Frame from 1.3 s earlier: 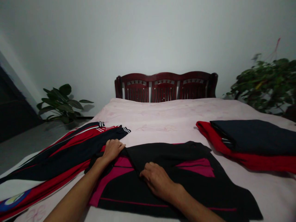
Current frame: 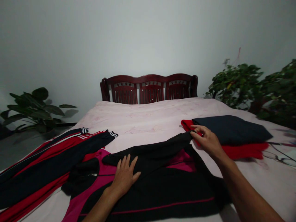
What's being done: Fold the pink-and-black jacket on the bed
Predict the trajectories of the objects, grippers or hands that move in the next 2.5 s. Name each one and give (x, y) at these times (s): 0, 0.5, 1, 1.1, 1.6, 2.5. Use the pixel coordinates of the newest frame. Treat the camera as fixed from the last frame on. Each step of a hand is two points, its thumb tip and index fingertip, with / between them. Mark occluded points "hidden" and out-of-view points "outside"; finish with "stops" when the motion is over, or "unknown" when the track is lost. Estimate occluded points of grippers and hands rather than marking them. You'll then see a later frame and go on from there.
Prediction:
right hand: (191, 132)/(194, 135) (188, 127)/(190, 131) (176, 138)/(176, 134) (167, 144)/(166, 135) (173, 149)/(173, 143) (177, 148)/(177, 143)

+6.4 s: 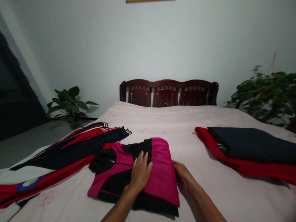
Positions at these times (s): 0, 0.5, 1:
pink-and-black jacket: (138, 175) (151, 174) (162, 172)
left hand: (151, 162)/(148, 153) (167, 159)/(165, 149) (146, 146)/(157, 152)

